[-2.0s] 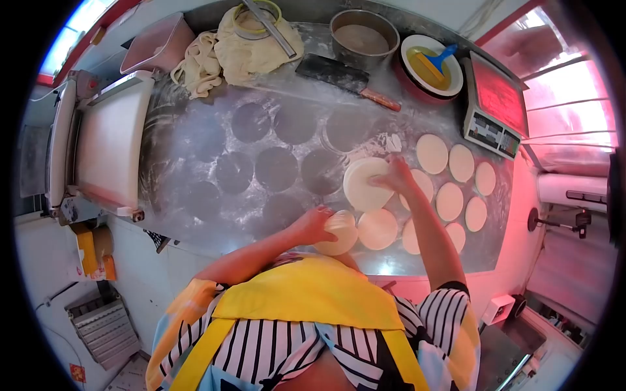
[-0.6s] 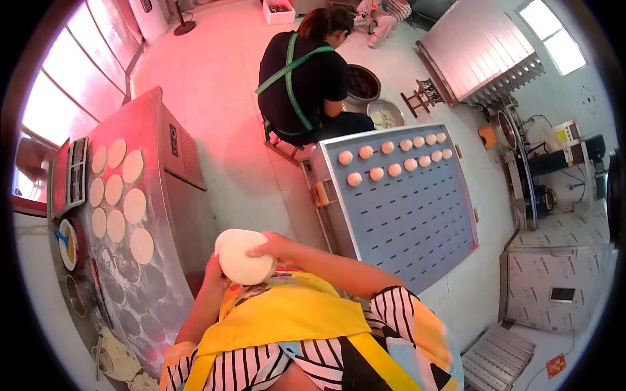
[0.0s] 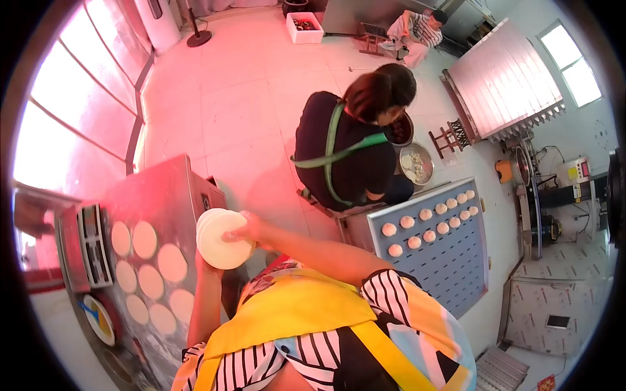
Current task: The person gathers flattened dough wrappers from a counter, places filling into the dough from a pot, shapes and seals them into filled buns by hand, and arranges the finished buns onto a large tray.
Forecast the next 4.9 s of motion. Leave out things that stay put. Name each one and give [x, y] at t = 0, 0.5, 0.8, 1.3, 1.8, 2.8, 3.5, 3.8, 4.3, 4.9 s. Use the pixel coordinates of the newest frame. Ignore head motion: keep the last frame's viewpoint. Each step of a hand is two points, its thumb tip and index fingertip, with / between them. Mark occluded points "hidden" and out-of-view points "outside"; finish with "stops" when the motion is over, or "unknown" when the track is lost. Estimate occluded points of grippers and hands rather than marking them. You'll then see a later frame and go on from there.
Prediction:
stack of dough wrappers: [206, 226] [177, 119] [209, 60] [307, 12] [363, 41] [377, 129] hidden hidden hidden hidden
stack of dough wrappers: [226, 240] [230, 6] outside [360, 25] [381, 96] [385, 92] [389, 106] hidden hidden hidden
left hand: [203, 235]/[215, 224] [184, 86]/[193, 86] [222, 35]/[226, 39] [315, 5]/[314, 8] [370, 37]/[368, 40] [372, 56]/[373, 60] [367, 48]/[371, 54] [342, 43]/[345, 50] [282, 70]/[281, 82] [179, 251]/[194, 273]
right hand: [227, 238]/[229, 224] [205, 59]/[208, 64] [248, 20]/[246, 26] [343, 49]/[343, 55] [365, 117]/[360, 123] [365, 108]/[361, 114] [352, 50]/[349, 52] [302, 52]/[299, 57] [198, 108]/[197, 113] [136, 232]/[133, 228]

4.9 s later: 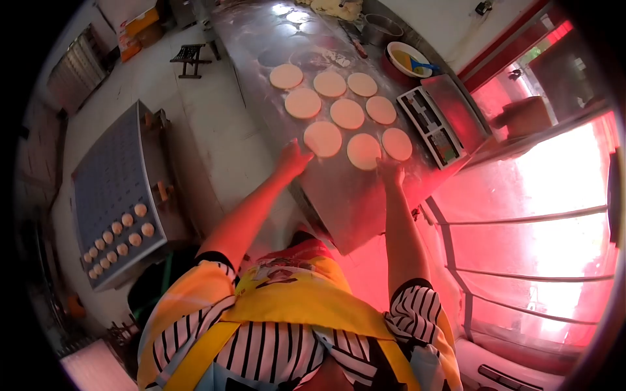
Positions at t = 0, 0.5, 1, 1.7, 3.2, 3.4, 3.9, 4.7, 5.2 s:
stack of dough wrappers: [323, 139] [323, 128] [286, 81] [328, 89] [298, 115] [296, 114] [321, 109] [420, 356] outside
stack of dough wrappers: [364, 152] [364, 149] [350, 115] [382, 119] [365, 187] [362, 183] [340, 178] [282, 349] [243, 354]
left hand: [313, 156]/[294, 140] [321, 121]/[321, 111] [288, 75]/[286, 66] [331, 82]/[333, 70] [306, 97]/[316, 86] [305, 96]/[312, 92] [338, 92]/[341, 101] [430, 377]/[422, 381] outside
right hand: [377, 161]/[385, 164] [365, 152]/[384, 152] [355, 113]/[370, 115] [383, 107]/[399, 114] [377, 155]/[380, 158] [376, 143]/[381, 149] [386, 186]/[387, 184] outside/[292, 390] outside

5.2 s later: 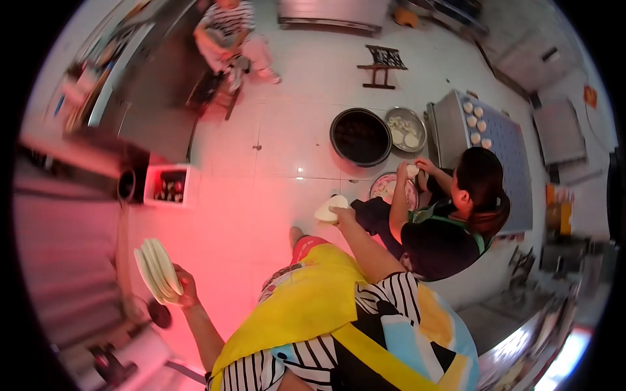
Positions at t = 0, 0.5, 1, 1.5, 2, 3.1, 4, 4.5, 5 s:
stack of dough wrappers: [158, 271] [177, 115] [263, 37] [338, 32] [395, 58] [398, 131] stops
stack of dough wrappers: [332, 209] [340, 166] [393, 139] [404, 122] stops
wooden folding stool: [382, 65] [382, 65] [382, 65] [382, 65] [382, 65] [382, 65] [382, 65] [381, 70] [375, 82]
left hand: [147, 272]/[148, 251] [172, 69]/[187, 61] outside outside/[381, 7] [432, 31]/[432, 36] [446, 52]/[446, 55] [431, 30]/[432, 31] [443, 99]/[444, 104] [433, 96]/[436, 103]
right hand: [328, 207]/[332, 201] [338, 118]/[343, 122] [409, 85]/[409, 91] [385, 39]/[376, 41] [432, 30]/[435, 40] [399, 82]/[394, 80] [412, 47]/[407, 49] [400, 67]/[394, 71] [388, 77]/[382, 77]

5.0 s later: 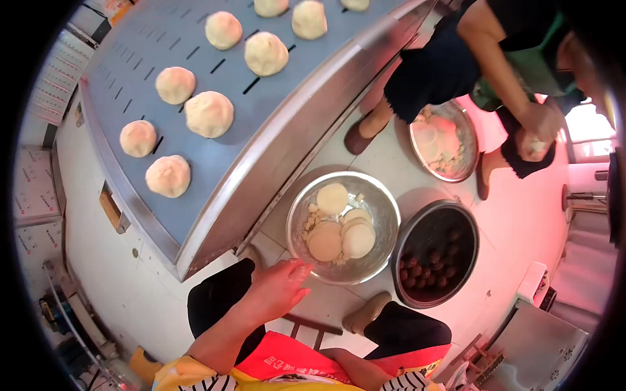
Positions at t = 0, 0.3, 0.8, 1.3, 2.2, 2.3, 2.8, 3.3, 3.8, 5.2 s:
round dough wrapper: hidden hidden hidden [337, 383] [354, 270] [355, 259] [355, 239] [354, 251] [375, 313] [361, 284]
left hand: [307, 292]/[309, 266] [317, 332]/[325, 313] outside outside/[262, 390] [339, 329]/[328, 314] [328, 301]/[318, 287] [306, 286]/[305, 263] [321, 288]/[317, 261] [366, 304]/[391, 294] [339, 259]/[365, 258]
right hand: [312, 345]/[322, 347] [311, 321]/[315, 320] outside outside [359, 286]/[367, 273] [349, 277]/[359, 263] [357, 240]/[366, 226] [361, 253]/[362, 248] [387, 310]/[385, 292] [428, 283]/[436, 268]

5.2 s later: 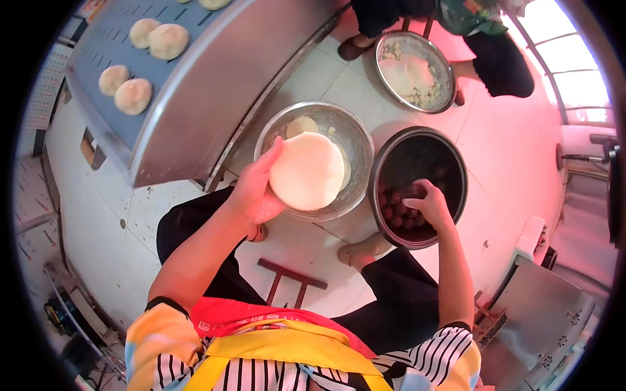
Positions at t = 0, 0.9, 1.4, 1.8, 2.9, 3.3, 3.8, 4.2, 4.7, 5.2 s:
round dough wrapper: [306, 171] [254, 298] [258, 309] [253, 311] [258, 315] [259, 294] [263, 282] [271, 274] [269, 284] [273, 295]
dark filling ball: [418, 192] [244, 301] [260, 298] [255, 302] [262, 307] [263, 288] [265, 279] [275, 271] [272, 277] [273, 286]
left hand: [275, 137]/[310, 143] [235, 311]/[249, 271] [258, 318]/[273, 277] [253, 319]/[263, 273] [261, 307]/[274, 280] [257, 285]/[271, 259] [262, 279]/[269, 251] [257, 260]/[272, 238] [268, 274]/[280, 252] [275, 282]/[291, 266]
right hand: [407, 202]/[415, 186] [292, 278]/[294, 272] [284, 285]/[291, 284] [278, 297]/[283, 296] [281, 313]/[282, 306] [284, 293]/[284, 286] [284, 284]/[286, 278] [294, 282]/[298, 277] [283, 287]/[284, 285] [283, 292]/[283, 288]

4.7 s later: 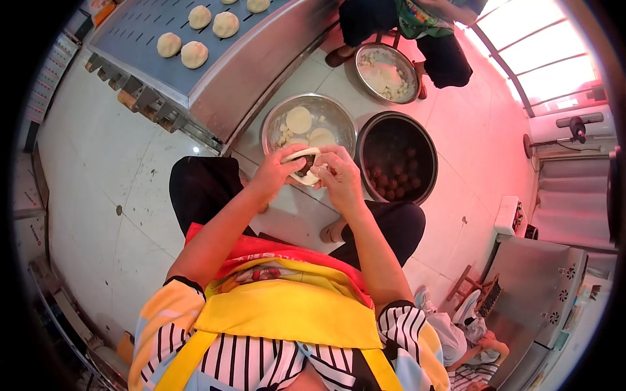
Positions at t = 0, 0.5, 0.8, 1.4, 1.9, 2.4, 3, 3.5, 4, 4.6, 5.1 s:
round dough wrapper: [304, 166] [306, 178] [310, 172] [308, 172] [306, 174] [309, 173] [305, 178] [300, 187] [306, 178] [316, 174] [320, 174]
left hand: [303, 160]/[310, 150] [306, 171]/[316, 164] [306, 158]/[311, 146] [308, 161]/[316, 154] [310, 166]/[314, 155] [291, 148]/[312, 150] [300, 143]/[319, 160] [307, 144]/[317, 174] [304, 144]/[323, 170] [313, 147]/[331, 166] [303, 136]/[328, 150]
right hand: [315, 168]/[316, 166] [314, 174]/[314, 171] [322, 169]/[325, 169] [319, 172]/[321, 167] [318, 174]/[317, 170] [319, 172]/[319, 168] [315, 179]/[313, 174] [309, 186]/[310, 179] [315, 172]/[316, 161] [299, 177]/[318, 148] [307, 167]/[311, 154]

